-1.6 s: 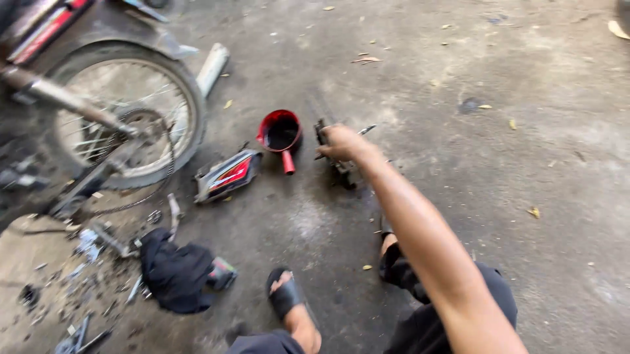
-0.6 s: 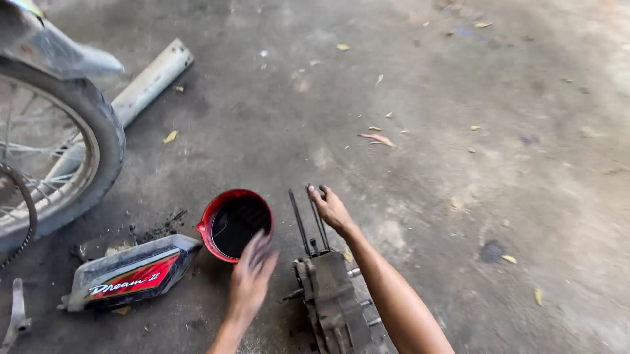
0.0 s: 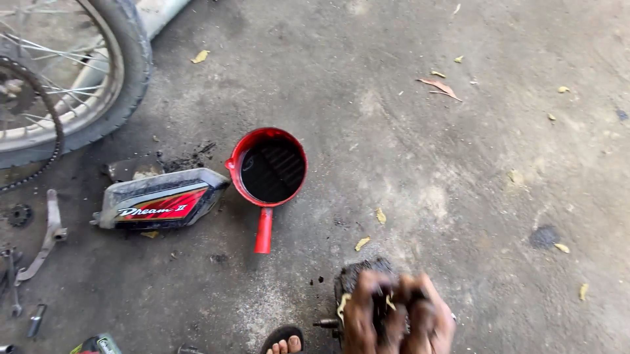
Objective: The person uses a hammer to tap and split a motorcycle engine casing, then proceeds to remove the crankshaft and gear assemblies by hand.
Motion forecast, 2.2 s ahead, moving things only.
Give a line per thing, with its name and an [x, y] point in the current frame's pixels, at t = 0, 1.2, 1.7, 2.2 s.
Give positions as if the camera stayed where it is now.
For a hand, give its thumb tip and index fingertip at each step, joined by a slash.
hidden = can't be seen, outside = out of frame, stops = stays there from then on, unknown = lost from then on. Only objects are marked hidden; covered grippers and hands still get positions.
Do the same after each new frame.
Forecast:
engine crankcase with crankshaft and gears: [366, 295] [406, 223] [396, 218] [390, 216]
metal claw hammer: [189, 350] hidden hidden [315, 301]
left hand: [402, 297]/[394, 278] [355, 346]/[379, 353] unknown
right hand: [419, 259]/[396, 272] [375, 340]/[388, 294] [361, 333]/[363, 318] [368, 330]/[365, 321]

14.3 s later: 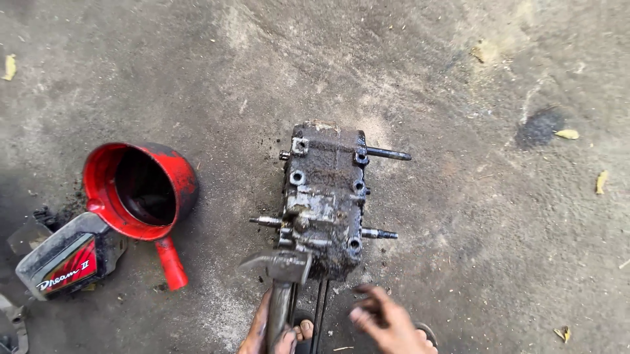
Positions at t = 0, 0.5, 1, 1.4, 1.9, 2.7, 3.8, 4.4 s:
engine crankcase with crankshaft and gears: [321, 197] [319, 188] [317, 181] [316, 175] [315, 174] [300, 207] [262, 284] [270, 277]
metal claw hammer: [281, 300] [295, 311] [308, 311] [305, 309] [310, 306] outside outside outside
left hand: [292, 332]/[274, 287] outside/[282, 303] outside/[285, 301] outside/[291, 297] outside/[290, 303] outside outside outside

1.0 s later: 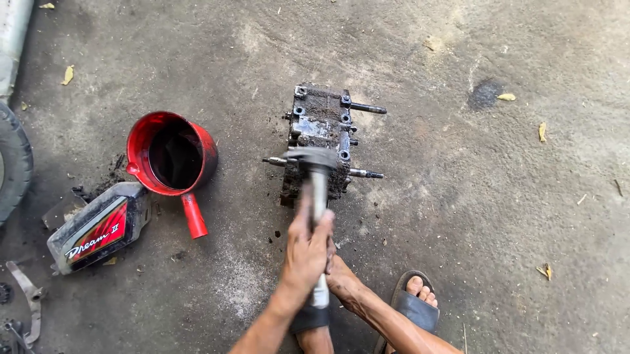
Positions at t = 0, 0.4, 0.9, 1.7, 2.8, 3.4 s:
engine crankcase with crankshaft and gears: [318, 145] [317, 144] [316, 136] [307, 138] [277, 219] [284, 212]
metal claw hammer: [318, 202] [315, 204] [319, 199] [241, 323] [243, 326] [245, 304]
left hand: [323, 217]/[301, 184] [322, 221]/[305, 187] [328, 220]/[305, 188] [252, 332]/[250, 326] [251, 332]/[250, 331] [253, 322]/[233, 294]

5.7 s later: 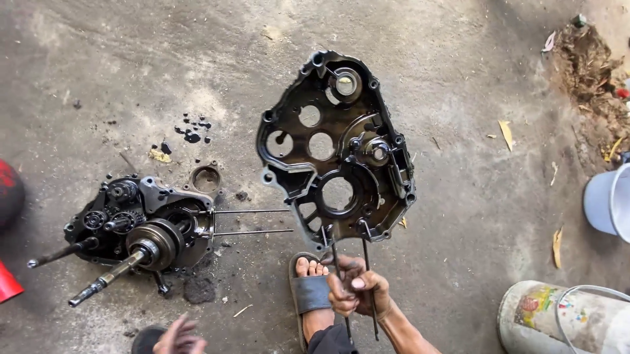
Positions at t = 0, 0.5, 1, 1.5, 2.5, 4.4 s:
hollow crankcase half with two long studs: [337, 152] [297, 163] [316, 176] [310, 198] [316, 204] [280, 207]
right hand: [355, 285]/[323, 261] [315, 321]/[278, 294] [233, 295]/[248, 264] [244, 298]/[256, 291] [256, 308]/[269, 292] [242, 325]/[221, 317]

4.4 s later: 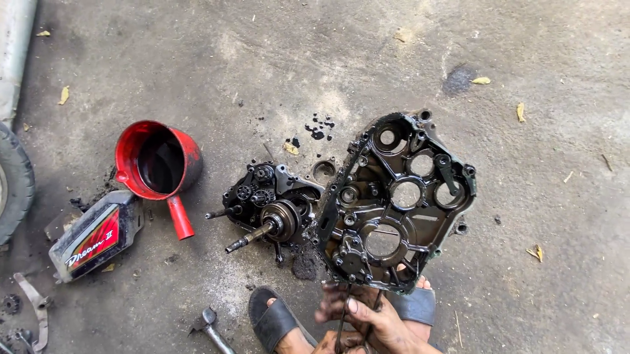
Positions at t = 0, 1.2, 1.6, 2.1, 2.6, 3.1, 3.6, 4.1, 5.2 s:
hollow crankcase half with two long studs: [396, 205] [412, 209] [442, 181] [464, 205] stops
right hand: [347, 304]/[328, 292] [364, 300]/[366, 303] [459, 259]/[472, 271] [513, 239]/[525, 234] [453, 250]/[459, 234] [451, 245]/[460, 237] [455, 246]/[459, 243] [470, 266]/[468, 257] [407, 261]/[411, 238]

